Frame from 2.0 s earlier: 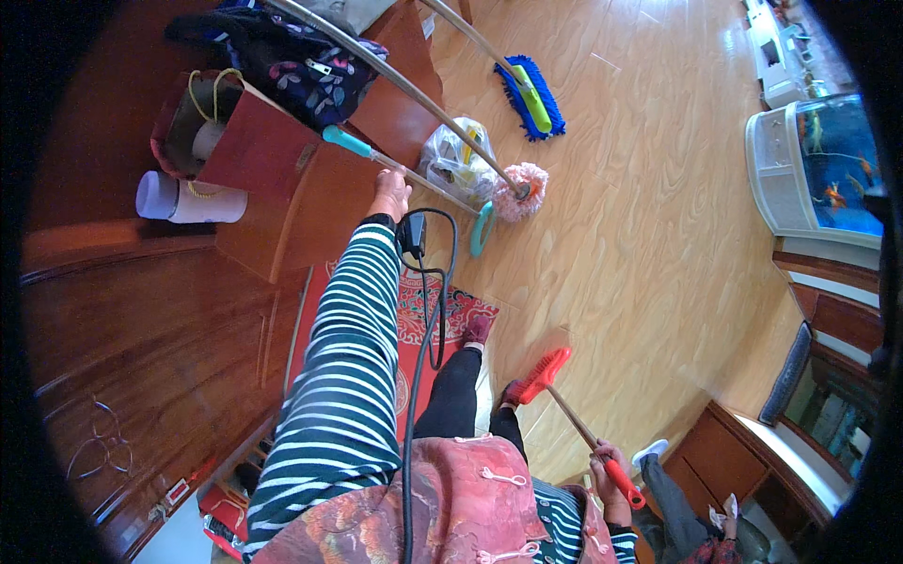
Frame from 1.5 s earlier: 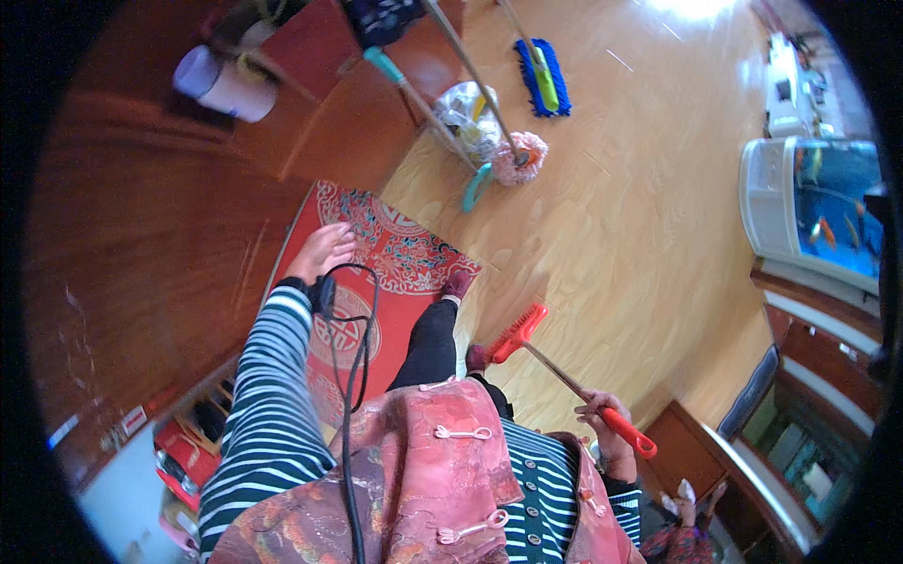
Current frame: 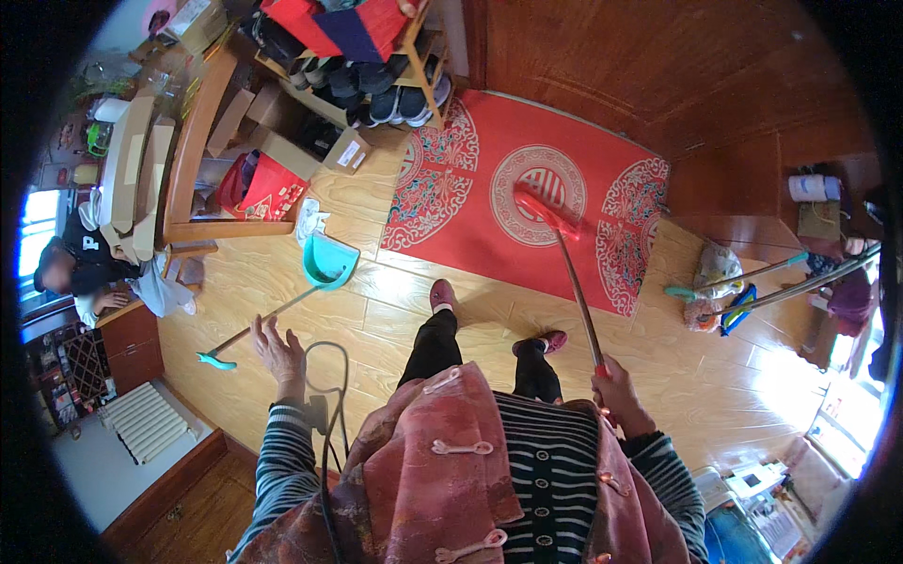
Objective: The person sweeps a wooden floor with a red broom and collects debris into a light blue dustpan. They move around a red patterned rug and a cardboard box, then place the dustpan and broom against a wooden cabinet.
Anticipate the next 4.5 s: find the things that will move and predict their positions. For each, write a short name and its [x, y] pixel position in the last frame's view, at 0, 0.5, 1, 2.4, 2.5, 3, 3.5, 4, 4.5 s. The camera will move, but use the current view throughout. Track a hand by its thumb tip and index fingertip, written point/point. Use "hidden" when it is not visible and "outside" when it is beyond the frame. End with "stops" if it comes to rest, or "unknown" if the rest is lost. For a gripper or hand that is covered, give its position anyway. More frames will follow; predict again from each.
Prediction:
red broom: [547, 214] [465, 106] [427, 159] [309, 191] [318, 190] [320, 190] [305, 203] [293, 231] [333, 210]
left hand: [285, 331]/[271, 316] [224, 353]/[211, 341] [233, 349]/[221, 346] [211, 344]/[196, 347] [214, 344]/[203, 346] [217, 349]/[206, 346] [224, 347]/[212, 344] stops
right hand: [595, 376]/[595, 362] [498, 206]/[498, 194] [523, 285]/[523, 261] [390, 279]/[392, 254] [380, 276]/[384, 259] [404, 291]/[412, 267] [377, 298]/[382, 275] [367, 311]/[370, 288] [373, 317]/[380, 310]

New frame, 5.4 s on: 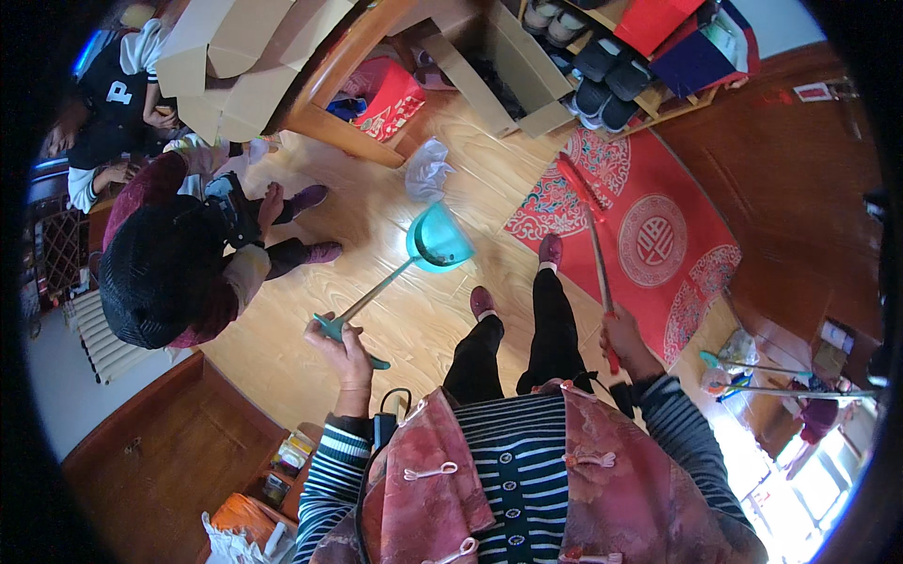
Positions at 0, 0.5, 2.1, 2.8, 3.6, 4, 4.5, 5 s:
red broom: [580, 188] [667, 185] [601, 171] [626, 181] [713, 194] [708, 170] [700, 211] [740, 236]
crumpled white cloth: [427, 169] [427, 169] [436, 160] [481, 188] [561, 139] [539, 186] [500, 215] [496, 228]
left hand: [345, 326]/[323, 316] [349, 311]/[313, 297] [427, 194]/[419, 182] [450, 202]/[451, 198] [493, 104]/[501, 109] [487, 149]/[489, 141] [458, 187]/[458, 180] [445, 201]/[438, 198]
right hand: [605, 319]/[602, 311] [629, 253]/[627, 259] [507, 268]/[505, 272] [504, 266]/[501, 269] [691, 282]/[687, 290] [664, 248]/[660, 254] [671, 342]/[666, 340] [700, 247]/[697, 246]

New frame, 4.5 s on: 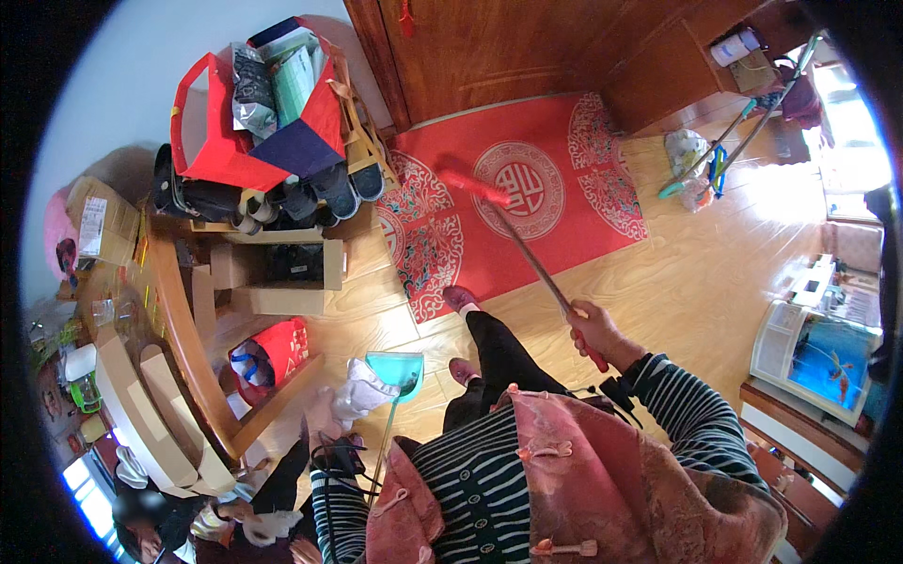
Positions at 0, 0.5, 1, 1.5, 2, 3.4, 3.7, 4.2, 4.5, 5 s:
red broom: [476, 188] [549, 122] [476, 153] [434, 179] [452, 183] [382, 275] [378, 317] [347, 327] [365, 357] [377, 311]
crumpled white cloth: [360, 392] [374, 394] [389, 401] [377, 405] [341, 420] [376, 508] [377, 510] [383, 503] [383, 513] [373, 507]
left hand: [332, 393]/[330, 387] [339, 402]/[337, 401] [360, 409]/[356, 405] [349, 415]/[349, 411] [312, 438]/[311, 432] [384, 535]/[367, 509] [406, 533]/[375, 505] [410, 517]/[382, 494] [374, 538]/[369, 514] [368, 519]/[347, 505]
right hand: [569, 313]/[569, 309] [531, 181]/[527, 183] [544, 265]/[541, 247] [520, 287]/[515, 276] [520, 286]/[516, 278] [491, 367]/[487, 349] [495, 386]/[485, 362] [471, 380]/[454, 364] [502, 389]/[484, 374] [491, 401]/[489, 387]

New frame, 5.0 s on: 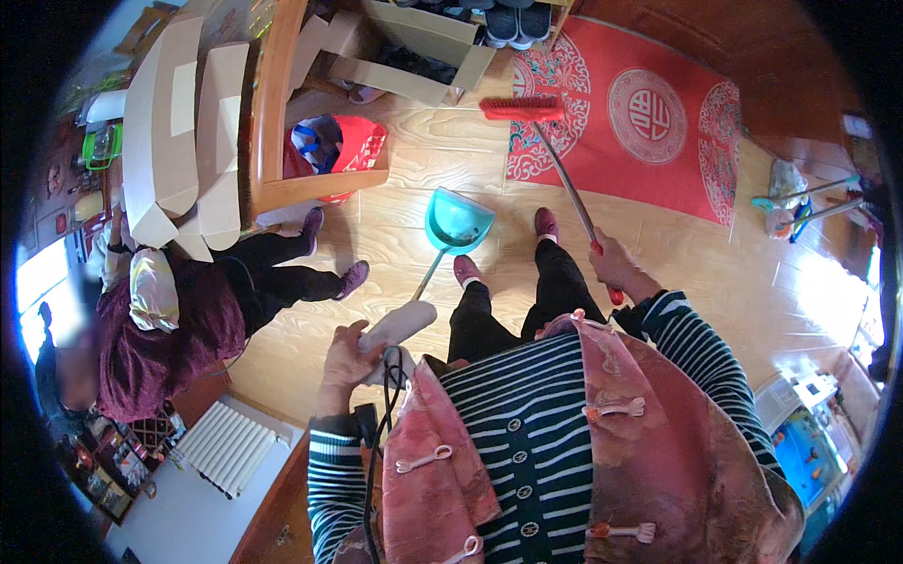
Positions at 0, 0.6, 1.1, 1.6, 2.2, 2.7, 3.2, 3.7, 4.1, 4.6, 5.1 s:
red broom: [522, 110] [495, 154] [469, 179] [541, 187] [554, 212] [478, 222] [471, 168] [454, 192] [481, 212] [414, 245] [465, 233]
light blue long-handled dustpan: [457, 223] [449, 225] [443, 231] [423, 214] [422, 211] [418, 212] [419, 212] [420, 212] [420, 214] stops
crumpled white cloth: [395, 336] [362, 360] [335, 303] [335, 291] [314, 255] [315, 253] [326, 260] [333, 247] [350, 233] [343, 236] [333, 253]
left hand: [382, 349]/[362, 323] [355, 385]/[359, 366] [325, 331]/[328, 318] [321, 318]/[326, 298] [303, 273]/[295, 255] [306, 266]/[307, 253] [323, 263]/[316, 247] [327, 248]/[322, 236] [345, 227]/[339, 216] [339, 234]/[332, 219] [323, 249]/[314, 232]
right hand: [596, 255]/[595, 243] [566, 300]/[561, 290] [543, 329]/[543, 305] [547, 333]/[550, 322] [539, 341]/[541, 336] [465, 350]/[469, 341] [482, 315]/[487, 297] [495, 343]/[498, 324] [473, 345]/[481, 331] [478, 393]/[478, 387] [479, 370]/[484, 355]

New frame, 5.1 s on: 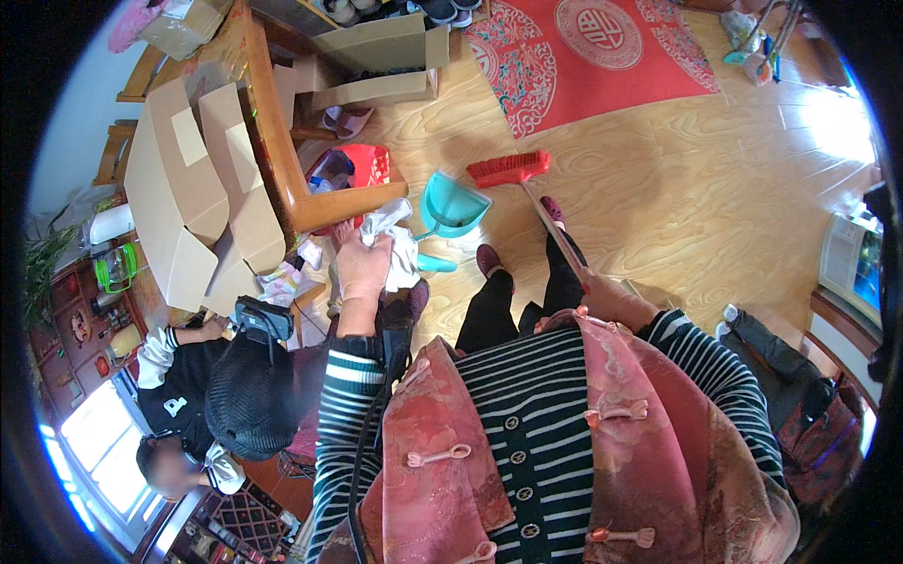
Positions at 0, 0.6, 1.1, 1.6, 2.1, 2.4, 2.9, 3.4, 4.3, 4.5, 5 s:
red broom: [509, 169] [502, 144] [453, 208] [462, 109] [426, 222] [420, 152] [391, 147] [386, 132] [444, 181] [479, 154] [431, 235]
light blue long-handled dustpan: [453, 206] [451, 205] [441, 212] [423, 219] [410, 234] [405, 232] [401, 232] [398, 232] [407, 236] [405, 240] [421, 255]
crumpled white cloth: [391, 238] [380, 248] [376, 251] [367, 292] [365, 291] [365, 296] [365, 289] [363, 288] [355, 288] [350, 307] [356, 301]
left hand: [380, 235]/[363, 228] [372, 250]/[363, 247] [367, 252]/[357, 250] [359, 297]/[355, 297] [356, 294]/[352, 296] [358, 300]/[352, 299] [357, 295]/[352, 295] [357, 293]/[352, 295] [348, 296]/[344, 294] [341, 312]/[338, 308] [347, 306]/[342, 304]
right hand: [587, 295]/[584, 280] [604, 283]/[598, 271] [594, 301]/[589, 293] [572, 214]/[570, 209] [568, 281]/[563, 274] [558, 246]/[551, 241] [508, 214]/[500, 204] [502, 205]/[496, 199] [590, 293]/[581, 274] [568, 276]/[569, 273] [581, 327]/[569, 313]

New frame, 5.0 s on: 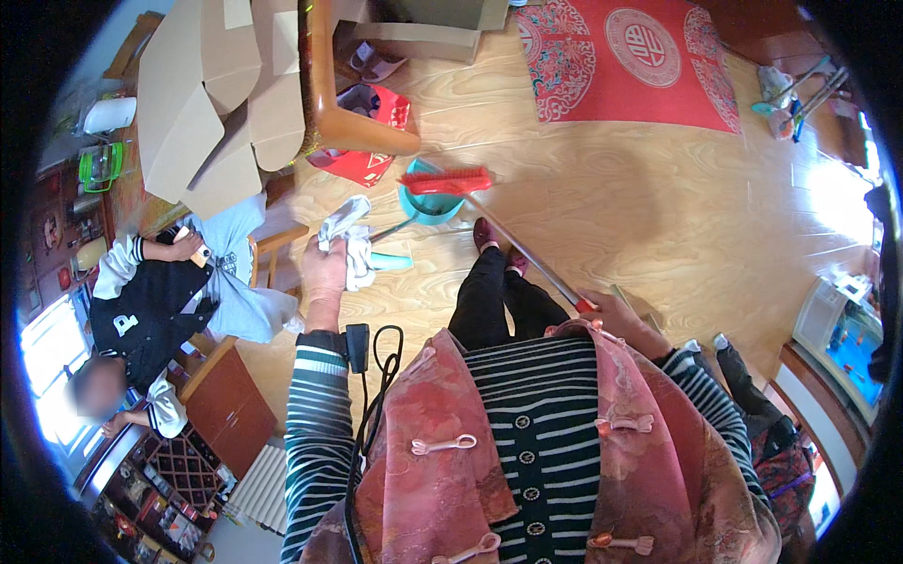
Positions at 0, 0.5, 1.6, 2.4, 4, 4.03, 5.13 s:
red broom: [447, 182] [640, 172] [417, 223] [367, 243] [341, 281] [338, 281] [359, 259]
light blue long-handled dustpan: [430, 200] [431, 215] [371, 249] [354, 262] [341, 292] stops
crumpled white cloth: [348, 235] [323, 273] [306, 299] [297, 315] [292, 351] [292, 350] [295, 363]
left hand: [338, 238]/[332, 236] [310, 276]/[309, 267] [297, 302]/[294, 295] [290, 321]/[287, 316] [286, 359]/[286, 354] [286, 360]/[286, 354] [289, 371]/[290, 366]
right hand: [584, 310]/[574, 294] [638, 274]/[638, 275] [526, 355]/[528, 350] [496, 345]/[494, 340] [454, 349]/[456, 339] [458, 349]/[459, 338] [509, 340]/[495, 315]

